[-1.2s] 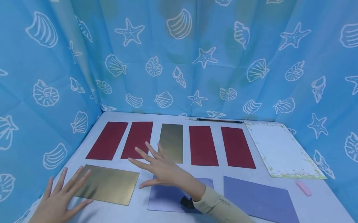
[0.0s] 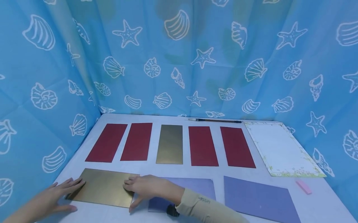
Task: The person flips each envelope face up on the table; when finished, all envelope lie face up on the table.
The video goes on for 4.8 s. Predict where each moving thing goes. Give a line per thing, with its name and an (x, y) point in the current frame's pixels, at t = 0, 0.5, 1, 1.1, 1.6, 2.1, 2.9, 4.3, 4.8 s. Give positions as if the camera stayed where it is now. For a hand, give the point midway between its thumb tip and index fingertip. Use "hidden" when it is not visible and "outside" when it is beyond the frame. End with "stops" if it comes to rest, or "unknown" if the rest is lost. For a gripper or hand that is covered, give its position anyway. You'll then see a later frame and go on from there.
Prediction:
left hand: (89, 192) (90, 198) (87, 196) (85, 193) (77, 184) (75, 180) (85, 174) (92, 188) (88, 205)
right hand: (131, 195) (135, 196) (136, 195) (135, 192) (134, 179) (140, 183) (134, 168) (139, 178) (140, 185)

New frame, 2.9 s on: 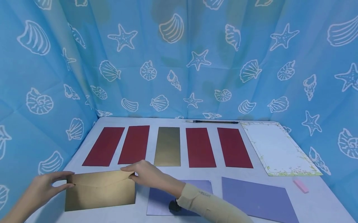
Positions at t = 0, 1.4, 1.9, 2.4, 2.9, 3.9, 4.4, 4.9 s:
left hand: (81, 178) (89, 192) (85, 209) unknown
right hand: (131, 170) (137, 181) (138, 188) (140, 184) (153, 182) (189, 183) (203, 188) (206, 191)

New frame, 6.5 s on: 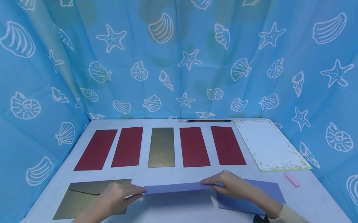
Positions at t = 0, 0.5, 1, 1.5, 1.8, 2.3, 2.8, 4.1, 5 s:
left hand: (150, 191) (148, 183) (150, 177) (151, 174) (152, 176) (153, 178) (153, 182) (166, 195) (198, 201)
right hand: (206, 182) (208, 185) (201, 169) (200, 167) (200, 171) (200, 174) (200, 178) (206, 184) (221, 185)

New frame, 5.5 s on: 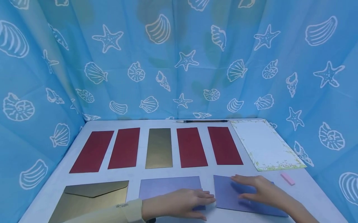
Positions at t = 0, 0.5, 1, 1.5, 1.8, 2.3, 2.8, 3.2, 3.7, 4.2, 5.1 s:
purple envelope: (247, 195) (247, 195) (248, 195) (248, 195) (249, 196) (252, 192) (256, 187) (257, 193) (251, 191) (247, 193) (247, 197)
left hand: (213, 205) (226, 207) (228, 200) (226, 199) (226, 200) (230, 194) (230, 185) (230, 182) (226, 176) (222, 176) (221, 184)
right hand: (234, 186) (252, 190) (264, 196) (266, 201) (268, 203) (276, 199) (283, 187) (286, 186) (274, 179) (269, 180) (265, 185)

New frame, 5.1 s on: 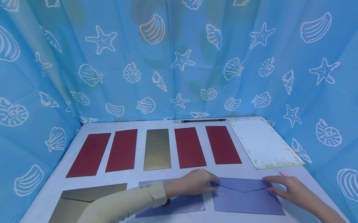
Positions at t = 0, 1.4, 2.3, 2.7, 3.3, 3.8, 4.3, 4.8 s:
left hand: (220, 184) (221, 190) (223, 161) (225, 156) (224, 158) (223, 162) (224, 159) (227, 159)
right hand: (264, 183) (262, 176) (239, 149) (233, 144) (232, 147) (232, 147) (238, 142) (236, 139)

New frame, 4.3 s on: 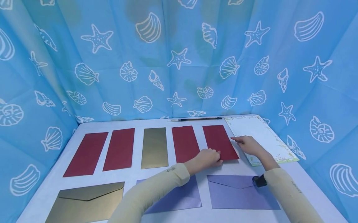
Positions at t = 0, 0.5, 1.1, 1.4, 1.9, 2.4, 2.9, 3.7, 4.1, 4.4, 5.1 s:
left hand: (221, 157) (224, 156) (223, 150) (220, 149) (215, 143) (212, 145) (213, 151) (216, 160) (217, 166) (217, 165) (206, 167)
right hand: (234, 140) (232, 137) (229, 128) (225, 129) (220, 136) (220, 140) (223, 143) (226, 146) (227, 151) (227, 151) (217, 145)

